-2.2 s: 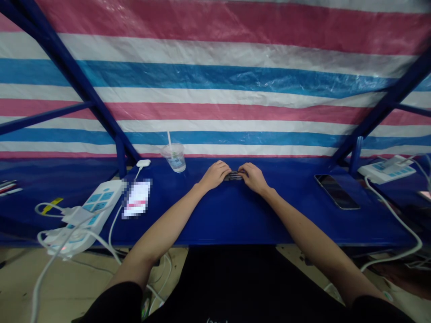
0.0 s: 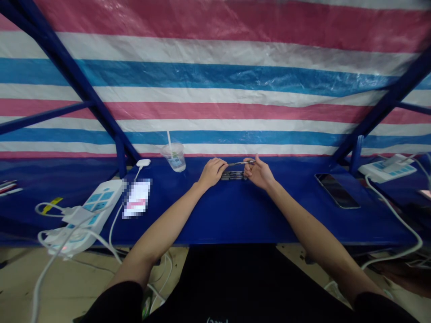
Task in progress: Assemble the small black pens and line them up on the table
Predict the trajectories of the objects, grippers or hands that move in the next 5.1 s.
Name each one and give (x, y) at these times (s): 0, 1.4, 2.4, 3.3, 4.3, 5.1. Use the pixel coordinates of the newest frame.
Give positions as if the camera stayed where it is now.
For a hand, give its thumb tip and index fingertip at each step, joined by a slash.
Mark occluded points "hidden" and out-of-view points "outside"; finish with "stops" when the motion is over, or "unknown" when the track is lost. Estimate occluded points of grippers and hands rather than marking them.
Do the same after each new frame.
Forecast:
left hand: (228, 165)/(228, 167) (226, 167)/(225, 166) (228, 169)/(229, 170) (228, 168)/(230, 168) (227, 167)/(230, 167) (231, 174)/(232, 166)
right hand: (254, 153)/(246, 161) (243, 166)/(242, 166) (239, 172)/(238, 169) (234, 181)/(235, 178) (242, 171)/(240, 170) (244, 169)/(240, 169)

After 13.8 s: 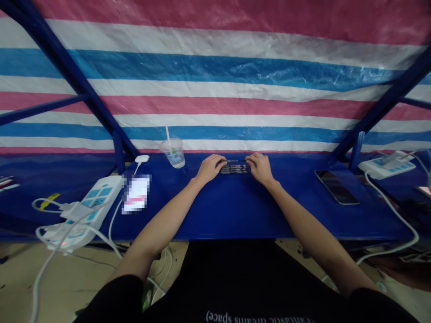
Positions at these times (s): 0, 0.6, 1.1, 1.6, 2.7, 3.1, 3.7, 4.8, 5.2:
left hand: (226, 162)/(227, 161) (232, 169)/(232, 170) (233, 170)/(233, 167) (229, 166)/(229, 167) (230, 168)/(230, 169) (230, 169)/(230, 170) (226, 161)/(226, 162) (221, 161)/(222, 160) (221, 163)/(222, 165)
right hand: (248, 160)/(244, 161) (238, 169)/(237, 169) (238, 169)/(236, 169) (239, 168)/(238, 168) (240, 168)/(239, 168) (239, 167)/(240, 173) (255, 149)/(242, 158) (243, 162)/(240, 160) (242, 163)/(239, 162)

